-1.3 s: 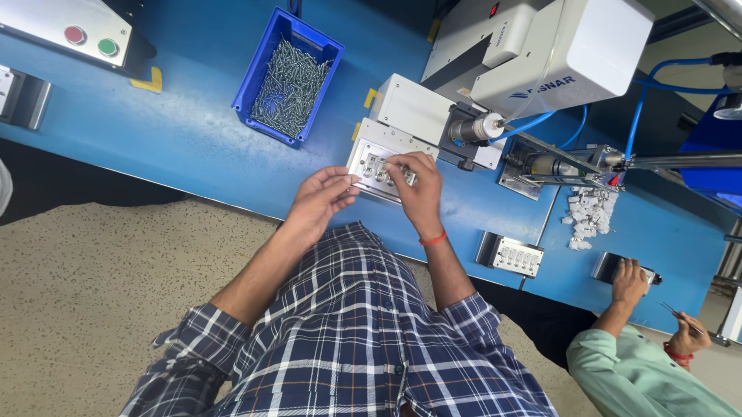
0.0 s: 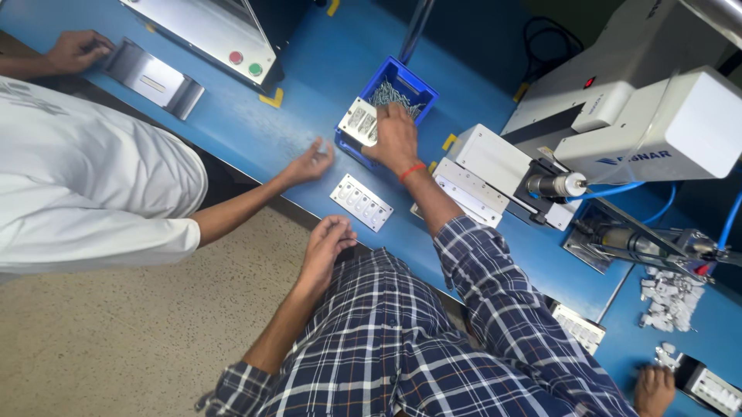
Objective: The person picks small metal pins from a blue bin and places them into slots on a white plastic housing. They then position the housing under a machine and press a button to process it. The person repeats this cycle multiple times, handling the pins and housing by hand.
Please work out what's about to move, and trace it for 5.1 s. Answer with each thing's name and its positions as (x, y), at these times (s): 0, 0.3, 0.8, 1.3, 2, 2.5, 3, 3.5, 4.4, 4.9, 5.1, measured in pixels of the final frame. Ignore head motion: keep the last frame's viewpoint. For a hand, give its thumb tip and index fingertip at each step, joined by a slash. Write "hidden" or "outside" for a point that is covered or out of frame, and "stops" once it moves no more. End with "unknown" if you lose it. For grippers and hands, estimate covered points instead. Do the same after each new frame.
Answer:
white five-slot housing plate: (363, 123) (137, 73) stops
white five-slot housing plate: (362, 203) (362, 203) (391, 222) (589, 293) stops
white five-slot housing plate: (576, 328) (576, 328) (576, 328) (571, 337) (485, 251) (454, 217) (462, 222) stops
left hand: (342, 222)/(348, 224) (322, 217)/(330, 222) (364, 207)/(367, 213) (394, 212)/(395, 218) (412, 227)/(411, 215) (404, 248)/(424, 209) (399, 249)/(415, 206) (374, 246)/(367, 209) (390, 218)/(375, 232) (388, 218)/(375, 232) (392, 218)/(388, 232)
right hand: (363, 145)/(375, 109) (358, 177)/(365, 173) (407, 246)/(400, 224) (565, 338)/(585, 314) (479, 274)/(495, 235) (436, 243)/(457, 193) (553, 234)/(577, 221) (577, 187)/(587, 160) (505, 270)/(473, 259) (491, 268)/(453, 245) (471, 254)/(430, 236)

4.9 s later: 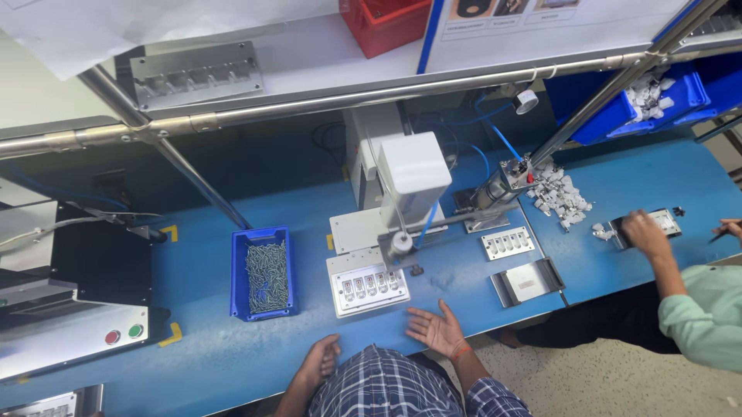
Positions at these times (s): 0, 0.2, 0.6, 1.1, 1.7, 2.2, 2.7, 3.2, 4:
bunch of small metal pins: hidden hidden hidden hidden hidden (274, 296) (279, 300) (286, 299) (394, 311)
left hand: (340, 328)/(340, 348) (341, 327)/(347, 339) (347, 340)/(357, 328) (349, 337)/(359, 325) (292, 276)/(274, 267) (270, 274)/(279, 275) (260, 284)/(272, 284) (288, 286)/(285, 272) (393, 316)/(394, 291)
right hand: (434, 292)/(398, 302) (414, 296)/(377, 312) (410, 307)/(378, 322) (394, 304)/(368, 314) (423, 298)/(421, 322) (431, 310)/(444, 329) (421, 310)/(438, 321) (419, 326)/(419, 327) (403, 305)/(398, 300)

